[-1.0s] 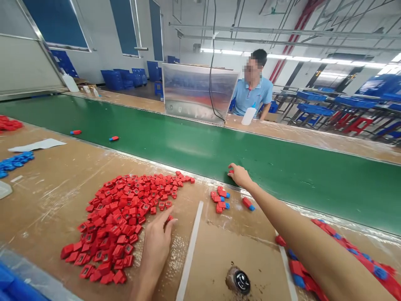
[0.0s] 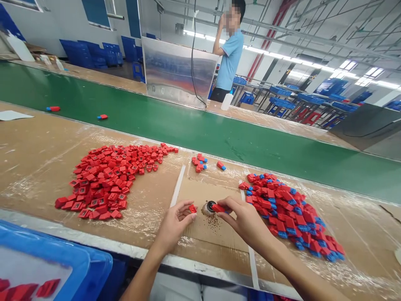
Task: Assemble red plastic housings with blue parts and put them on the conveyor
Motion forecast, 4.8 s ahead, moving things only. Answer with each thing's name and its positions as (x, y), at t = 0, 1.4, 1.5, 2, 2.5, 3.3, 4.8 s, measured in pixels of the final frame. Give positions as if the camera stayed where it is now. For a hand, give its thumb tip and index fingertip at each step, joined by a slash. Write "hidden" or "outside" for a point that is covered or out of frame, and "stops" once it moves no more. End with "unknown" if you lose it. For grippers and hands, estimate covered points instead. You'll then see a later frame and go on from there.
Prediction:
small red cap: (192, 208) (193, 212) (193, 212) (198, 217) (202, 221) stops
left hand: (197, 215)/(195, 201) (196, 216)/(196, 208) (196, 217)/(197, 209) (201, 223)/(200, 217) (205, 227)/(204, 222) stops
right hand: (219, 212)/(217, 209) (215, 211)/(215, 213) (215, 211)/(214, 214) (217, 208)/(216, 208) (224, 200)/(220, 199) (222, 210)/(221, 206) (219, 208)/(217, 209)

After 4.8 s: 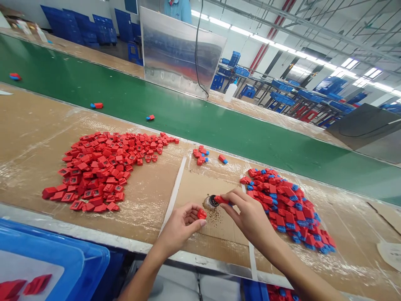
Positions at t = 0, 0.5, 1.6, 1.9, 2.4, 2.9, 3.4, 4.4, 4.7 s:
red housing with blue end: (221, 200) (228, 199) (205, 221) (204, 221) (252, 178) hidden hidden hidden hidden
small red cap: (202, 214) (204, 217) (200, 221) (199, 221) (246, 176) hidden hidden hidden hidden
red housing with blue end: (223, 159) (223, 159) (223, 159) (223, 159) (223, 159) (219, 153) (235, 183) (222, 201) (222, 201)
small red cap: hidden hidden hidden hidden hidden hidden (162, 174) (182, 197) (182, 197)
left hand: (206, 220)/(206, 214) (207, 223)/(209, 216) (202, 229)/(211, 221) (201, 228)/(209, 221) (160, 168)/(157, 160) (154, 156)/(151, 156) (167, 175)/(166, 172) (187, 201)/(184, 195) (188, 201)/(185, 195)
right hand: (222, 202)/(220, 203) (230, 196)/(225, 195) (210, 223)/(204, 227) (208, 223)/(202, 225) (257, 178)/(251, 179) (217, 160)/(217, 154) (235, 185)/(227, 181) (223, 204)/(219, 205) (223, 205)/(219, 206)

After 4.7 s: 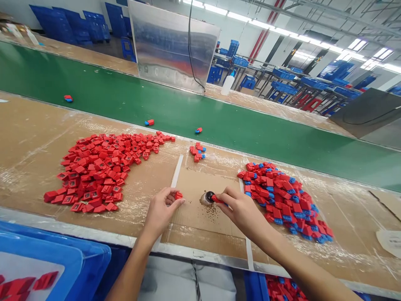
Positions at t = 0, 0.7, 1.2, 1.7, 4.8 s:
red housing with blue end: (217, 198) (220, 191) (207, 209) (204, 217) hidden
small red cap: (179, 196) (195, 206) (199, 213) (198, 218) hidden
left hand: (184, 199)/(182, 194) (198, 213)/(196, 202) (203, 221)/(204, 213) (202, 224)/(206, 219) unknown
right hand: (218, 201)/(215, 202) (222, 195)/(219, 191) (209, 212)/(205, 207) (206, 218)/(202, 220) (226, 156)/(227, 147)

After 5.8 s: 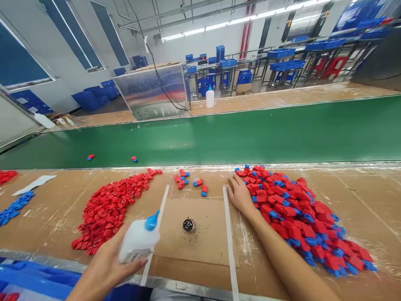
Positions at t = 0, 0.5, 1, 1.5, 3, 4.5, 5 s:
white squeeze bottle with blue nozzle: (139, 239) (157, 237) (160, 233) (158, 237) (162, 236) (70, 223) (27, 222)
left hand: (145, 256)/(145, 228) (150, 257)/(158, 225) (153, 250)/(160, 222) (150, 255)/(158, 222) (155, 256)/(162, 225) (57, 229)/(70, 208) unknown
right hand: (228, 185)/(227, 179) (228, 186)/(227, 180) (228, 186)/(227, 179) (227, 186)/(229, 177) (232, 194)/(231, 183) (234, 200)/(232, 191) unknown

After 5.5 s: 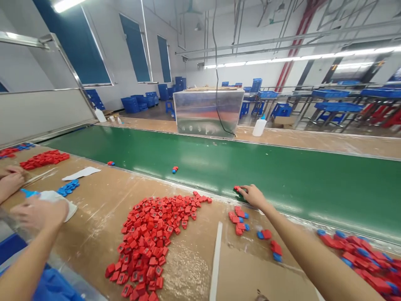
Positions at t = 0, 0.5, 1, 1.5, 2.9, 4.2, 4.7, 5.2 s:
white squeeze bottle with blue nozzle: (53, 205) (72, 210) stops
red housing with blue end: (238, 190) (305, 214) outside outside outside outside outside outside
small red cap: hidden hidden hidden (217, 266) outside outside outside outside
red housing with blue end: (175, 170) (175, 170) (175, 170) (175, 170) (175, 170) (175, 170) (175, 170) (231, 184)
left hand: (79, 186)/(82, 179) (224, 198)/(220, 191) (223, 219)/(222, 212) (215, 270)/(219, 272) outside outside (208, 215)/(203, 208) (202, 233)/(206, 233)
right hand: (239, 189)/(241, 189) (275, 205)/(274, 205) outside outside outside outside outside (226, 183)/(228, 179)

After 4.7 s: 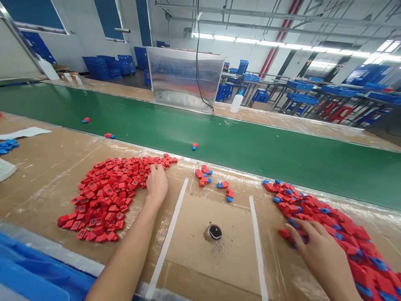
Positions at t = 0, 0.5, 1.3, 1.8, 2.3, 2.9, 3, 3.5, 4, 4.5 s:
red housing with blue end: (195, 146) (197, 146) (232, 236) (224, 241) (214, 246) (208, 260) (209, 263) (232, 254) hidden hidden
small red cap: hidden hidden (194, 232) (208, 252) (206, 254) (206, 259) (207, 262) (224, 251) hidden hidden
left hand: (171, 172)/(167, 167) (164, 188)/(169, 188) (199, 238)/(198, 226) (212, 265)/(212, 254) (209, 265)/(213, 255) (210, 272)/(218, 257) (208, 271)/(217, 259) (202, 270)/(205, 236) (170, 180)/(168, 180) (188, 220)/(187, 211)
right hand: (288, 222)/(289, 219) (195, 149)/(197, 146) (239, 240)/(234, 229) (230, 243)/(226, 234) (225, 252)/(220, 242) (219, 268)/(212, 260) (218, 270)/(211, 265) (241, 255)/(234, 244) (272, 203)/(271, 198) (230, 192)/(231, 197)

